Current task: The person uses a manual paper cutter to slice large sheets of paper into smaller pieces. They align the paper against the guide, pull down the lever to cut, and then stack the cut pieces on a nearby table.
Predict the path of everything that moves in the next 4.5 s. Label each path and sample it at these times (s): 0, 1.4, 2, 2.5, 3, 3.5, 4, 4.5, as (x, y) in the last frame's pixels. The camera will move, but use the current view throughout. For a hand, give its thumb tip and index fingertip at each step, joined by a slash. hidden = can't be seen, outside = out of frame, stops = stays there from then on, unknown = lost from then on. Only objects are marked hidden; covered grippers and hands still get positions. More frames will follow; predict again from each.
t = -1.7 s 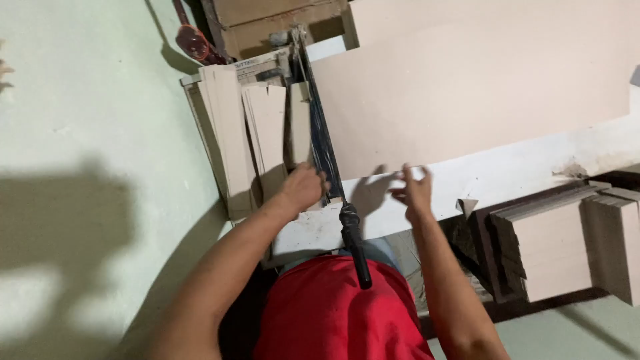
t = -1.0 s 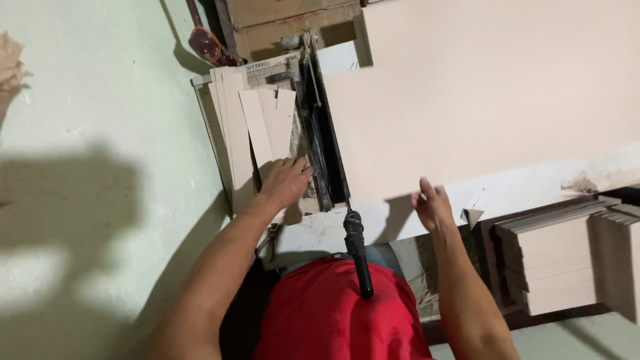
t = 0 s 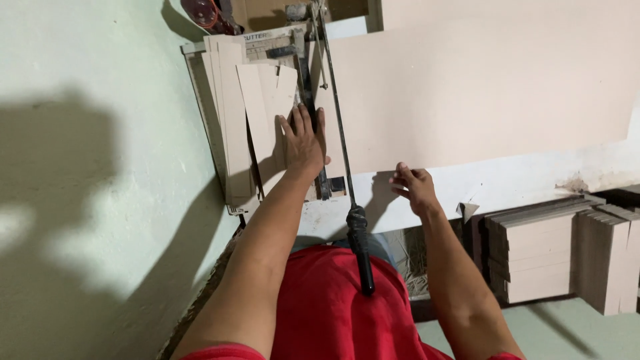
large beige cardboard sheet: (475, 90) (486, 92) (481, 110) (472, 95) (485, 97) (485, 97) (489, 99) (472, 117)
paper cutter lever with black handle: (355, 214) (355, 214) (355, 214) (355, 214) (348, 184) (354, 211) stops
narrow cardboard strip: hidden (312, 122) (263, 110) hidden hidden hidden hidden hidden
narrow cardboard strip: hidden hidden hidden hidden (329, 104) (327, 103) (267, 117) hidden
left hand: (331, 164)/(319, 110) (327, 177)/(320, 186) (321, 146)/(320, 134) (339, 161)/(314, 113) (327, 160)/(323, 110) (344, 157)/(344, 128) (294, 187)/(295, 184) (323, 149)/(321, 128)
right hand: (400, 161)/(395, 172) (421, 160)/(441, 168) (412, 171)/(410, 182) (391, 169)/(391, 184) (349, 221)/(358, 196) (344, 237)/(366, 202) (444, 159)/(447, 162) (419, 177)/(417, 183)

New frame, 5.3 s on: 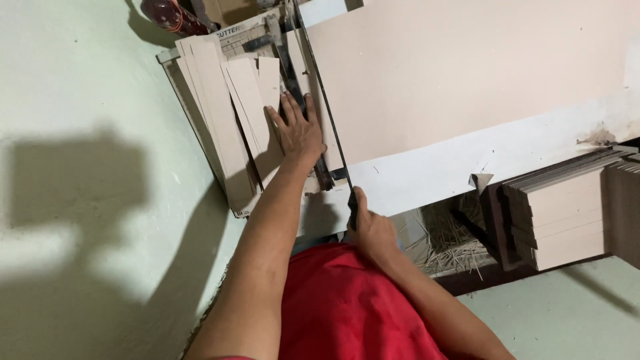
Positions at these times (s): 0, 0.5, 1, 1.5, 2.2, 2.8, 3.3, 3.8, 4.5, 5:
large beige cardboard sheet: (468, 66) (468, 66) (468, 66) (454, 71) (458, 62) (458, 62) (442, 70) (444, 63) stops
paper cutter lever with black handle: (350, 190) (348, 175) (355, 200) (355, 200) (347, 171) (356, 199) (356, 199) (357, 201) (349, 170) (360, 196)
narrow cardboard strip: hidden (315, 99) (284, 128) (255, 107) hidden hidden hidden hidden hidden hidden
narrow cardboard strip: hidden hidden hidden hidden (313, 90) (291, 117) (251, 101) hidden hidden hidden
narrow cardboard strip: hidden hidden hidden hidden hidden hidden hidden hidden (316, 90) (302, 112)
left hand: (324, 148)/(307, 98) (327, 149)/(308, 96) (316, 177)/(311, 181) (319, 145)/(309, 114) (326, 153)/(309, 100) (314, 175)/(313, 179) (322, 142)/(311, 111) (335, 147)/(303, 100) (328, 150)/(309, 97) (326, 177)/(322, 183)
right hand: (352, 222)/(358, 186) (356, 216)/(360, 181) (424, 139)/(438, 146) (407, 147)/(406, 153) (356, 215)/(361, 183) (420, 142)/(439, 143) (404, 144)/(403, 152) (355, 200)/(363, 175) (357, 209)/(361, 177) (413, 139)/(428, 142)

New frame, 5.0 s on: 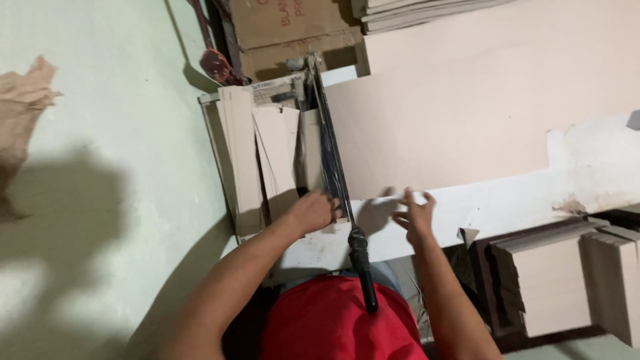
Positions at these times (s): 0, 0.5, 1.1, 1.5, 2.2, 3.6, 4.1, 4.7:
large beige cardboard sheet: (438, 126) (427, 138) (426, 130) (426, 130) (428, 150) (424, 132) (426, 138) (541, 194)
narrow cardboard strip: (313, 155) (280, 142) hidden hidden hidden hidden hidden hidden
narrow cardboard strip: hidden hidden hidden (328, 139) (281, 154) hidden hidden hidden
narrow cardboard strip: hidden hidden hidden hidden hidden (327, 142) (281, 156) hidden
left hand: (327, 214)/(323, 219) (329, 188)/(324, 159) (329, 195)/(313, 169) (330, 191)/(329, 159) (313, 190)/(311, 182) (340, 185)/(339, 166) (304, 206)/(302, 204) (308, 214)/(307, 203)
right hand: (407, 188)/(420, 193) (396, 196)/(397, 205) (339, 262)/(360, 223) (346, 262)/(366, 226) (418, 200)/(420, 210) (355, 249)/(369, 221) (438, 193)/(446, 199) (583, 115)/(579, 112)

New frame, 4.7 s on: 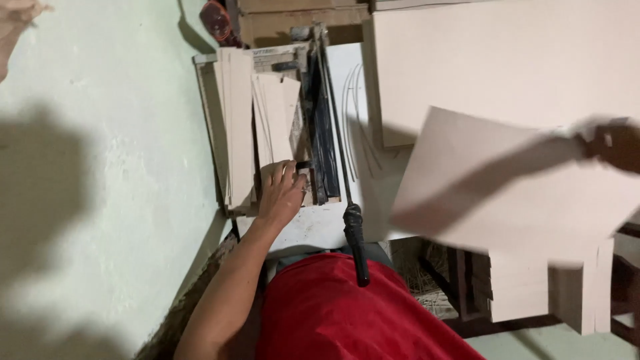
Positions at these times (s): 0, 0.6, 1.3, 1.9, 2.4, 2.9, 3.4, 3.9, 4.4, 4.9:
large beige cardboard sheet: (525, 190) (485, 129) (487, 129) (423, 137) (411, 129) (414, 116) (415, 119) (415, 119) (415, 119) (420, 121)
paper cutter lever with black handle: (351, 212) (351, 212) (351, 212) (351, 212) (351, 212) (351, 212) (344, 209) (338, 193) (348, 215) (348, 215)
narrow cardboard strip: hidden hidden hidden hidden hidden hidden hidden (327, 115) (320, 119) (274, 129)
left hand: (302, 190)/(301, 179) (284, 212)/(280, 202) (302, 203)/(300, 193) (312, 186)/(312, 175) (319, 166)/(317, 140) (324, 167)/(319, 118) (323, 166)/(318, 120) (324, 166)/(320, 118) (332, 166)/(322, 164) (298, 181)/(299, 171)
right hand: (574, 116)/(571, 113) (334, 189)/(331, 174) (455, 188)/(463, 199) (383, 193)/(389, 200) (366, 189)/(364, 195) (363, 175)/(359, 184) (333, 242)/(353, 205) (340, 234)/(350, 204) (386, 196)/(385, 191) (407, 183)/(405, 185)

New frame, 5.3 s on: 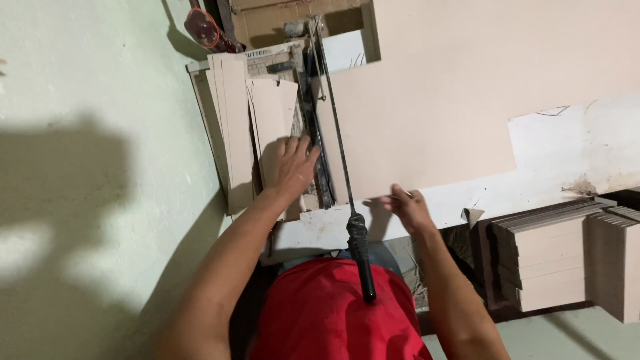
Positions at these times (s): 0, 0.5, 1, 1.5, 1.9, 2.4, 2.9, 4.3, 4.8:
large beige cardboard sheet: (416, 124) (414, 107) (414, 107) (414, 107) (408, 124) (402, 107) (402, 107) (395, 117) (394, 111)
paper cutter lever with black handle: (355, 221) (355, 221) (348, 198) (355, 222) (355, 222) (355, 222) (347, 198) (357, 221) (356, 220)
narrow cardboard strip: hidden hidden (326, 115) (319, 133) (273, 132) hidden hidden hidden hidden
narrow cardboard strip: hidden hidden hidden hidden hidden hidden (323, 114) (255, 131) (255, 131)
left hand: (314, 162)/(317, 150) (339, 175)/(317, 125) (328, 175)/(319, 124) (332, 191)/(328, 195) (303, 180)/(303, 174) (329, 169)/(317, 123) (328, 170)/(319, 121) (323, 167)/(319, 138) (339, 179)/(317, 122)
right hand: (393, 185)/(396, 195) (368, 187)/(366, 192) (350, 232)/(356, 203) (414, 176)/(421, 183) (406, 183)/(410, 185) (392, 175)/(392, 180) (348, 235)/(356, 205) (400, 175)/(401, 183) (338, 230)/(362, 195)

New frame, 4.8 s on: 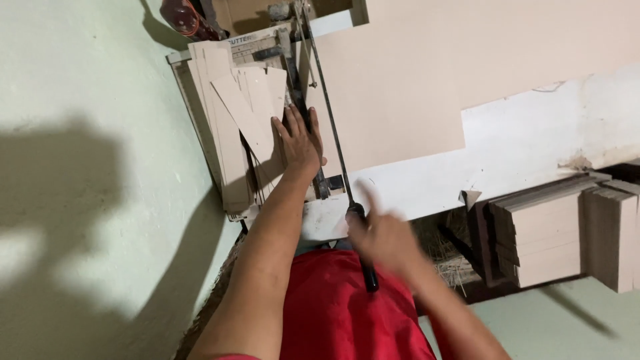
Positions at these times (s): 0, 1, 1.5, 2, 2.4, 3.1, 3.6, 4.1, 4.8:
large beige cardboard sheet: (386, 96) (386, 96) (379, 106) (379, 95) (379, 95) (379, 95) (379, 112) (366, 98) (372, 96)
paper cutter lever with black handle: (354, 210) (354, 210) (354, 210) (354, 210) (343, 184) (353, 210) stops
narrow cardboard strip: hidden (293, 115) (261, 107) hidden hidden hidden hidden hidden hidden
narrow cardboard strip: hidden hidden hidden hidden (314, 99) (316, 112) (249, 125) hidden hidden
left hand: (334, 168)/(309, 110) (320, 183)/(317, 190) (313, 160)/(310, 135) (333, 161)/(308, 112) (323, 163)/(312, 112) (342, 160)/(332, 160) (307, 173)/(303, 166) (339, 168)/(309, 112) (328, 161)/(323, 118)
right hand: (336, 222)/(359, 185) (406, 166)/(418, 169) (401, 164)/(402, 171) (356, 187)/(361, 180) (345, 221)/(353, 193) (374, 204)/(367, 195) (403, 164)/(405, 171) (370, 163)/(368, 180) (344, 241)/(364, 199)

